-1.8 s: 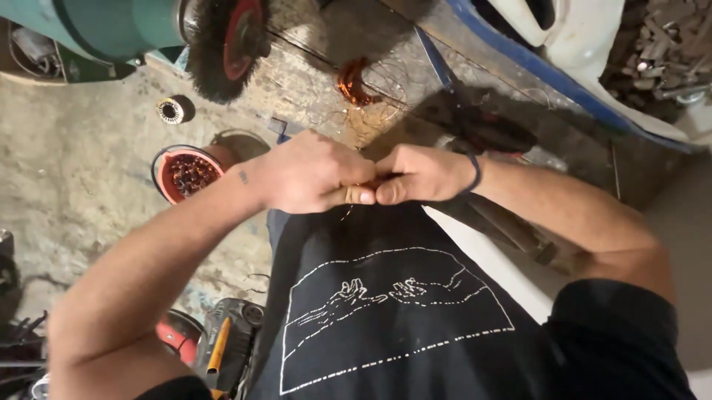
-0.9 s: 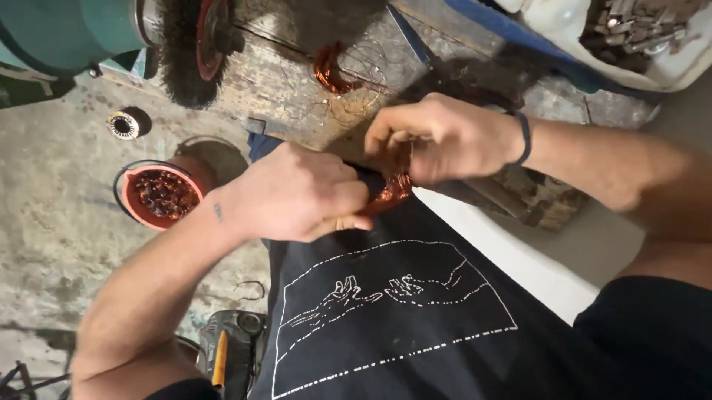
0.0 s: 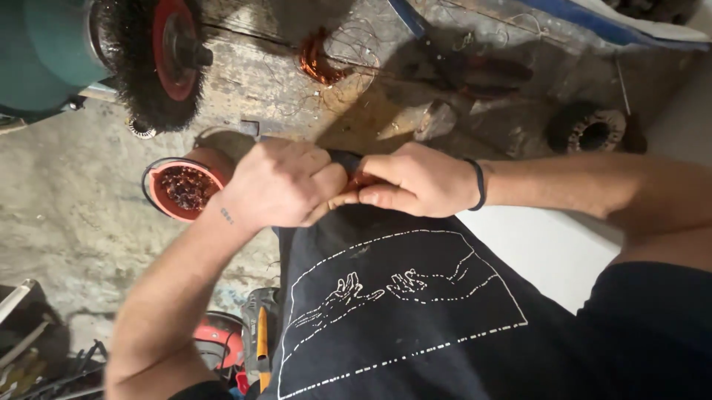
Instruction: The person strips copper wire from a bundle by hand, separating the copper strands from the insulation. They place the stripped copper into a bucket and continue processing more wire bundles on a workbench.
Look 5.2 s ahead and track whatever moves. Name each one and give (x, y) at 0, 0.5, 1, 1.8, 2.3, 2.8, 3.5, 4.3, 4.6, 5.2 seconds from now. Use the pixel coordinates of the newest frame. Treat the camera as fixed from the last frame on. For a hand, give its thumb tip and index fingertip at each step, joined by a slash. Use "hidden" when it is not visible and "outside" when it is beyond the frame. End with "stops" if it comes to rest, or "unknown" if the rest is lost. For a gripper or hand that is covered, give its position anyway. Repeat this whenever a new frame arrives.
copper wire bundle: (356, 181) (334, 171) (358, 161) (343, 167) (275, 187) (167, 202) hidden hidden hidden hidden
left hand: (352, 193)/(321, 183) (351, 181)/(329, 182) (355, 177)/(346, 133) (343, 177)/(327, 171) (281, 193)/(280, 200) (169, 207)/(182, 204) (210, 194)/(218, 192) (291, 147)/(285, 124) (288, 132)/(275, 89) (282, 137)/(274, 102)
right hand: (367, 199)/(364, 186) (358, 153)/(365, 142) (361, 173)/(358, 174) (347, 178)/(345, 185) (282, 194)/(278, 181) (315, 164)/(309, 140) (340, 150)/(338, 132) (406, 97)/(409, 69) (390, 125)/(395, 85) (396, 132)/(404, 117)

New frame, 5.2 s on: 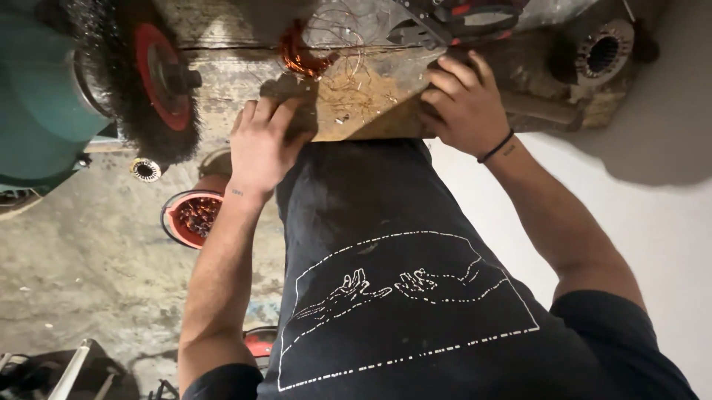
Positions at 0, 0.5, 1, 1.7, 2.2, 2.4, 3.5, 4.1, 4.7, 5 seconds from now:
copper wire bundle with loose strands: (299, 53) (299, 53) (299, 53) (320, 101) (330, 107) (325, 106) (346, 128) (358, 128) (356, 155) (354, 150)
left hand: (308, 135)/(298, 99) (280, 105)/(259, 70) (291, 115)/(279, 70) (317, 119)/(309, 57) (318, 135)/(323, 67) (317, 122)/(325, 57) (352, 142)/(342, 131) (366, 142)/(351, 131) (335, 149)/(338, 139) (347, 161)/(329, 147)
right hand: (420, 116)/(428, 99) (341, 84)/(362, 14) (339, 75)/(341, 19) (351, 105)/(357, 52) (340, 129)/(348, 65) (332, 131)/(334, 78) (359, 133)/(349, 109) (366, 126)/(373, 106) (366, 139)/(381, 160) (359, 129)/(373, 145)

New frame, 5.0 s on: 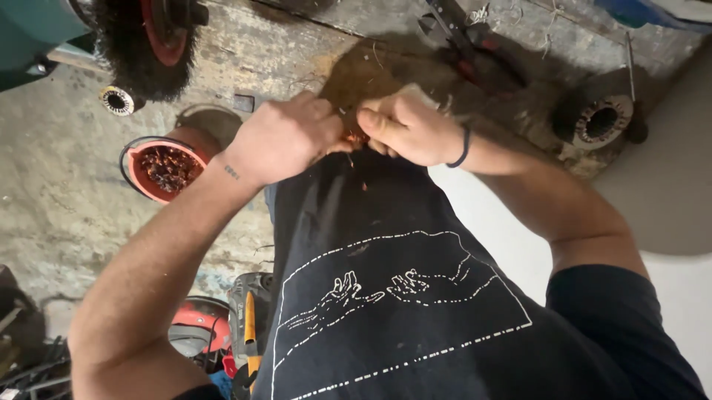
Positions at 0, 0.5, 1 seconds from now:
copper wire bundle with loose strands: (355, 137) (368, 129) (349, 91)
left hand: (344, 146)/(328, 129) (360, 135)/(353, 155) (328, 93)/(320, 76)
right hand: (364, 115)/(374, 134) (363, 138)/(374, 103) (362, 64)/(372, 98)

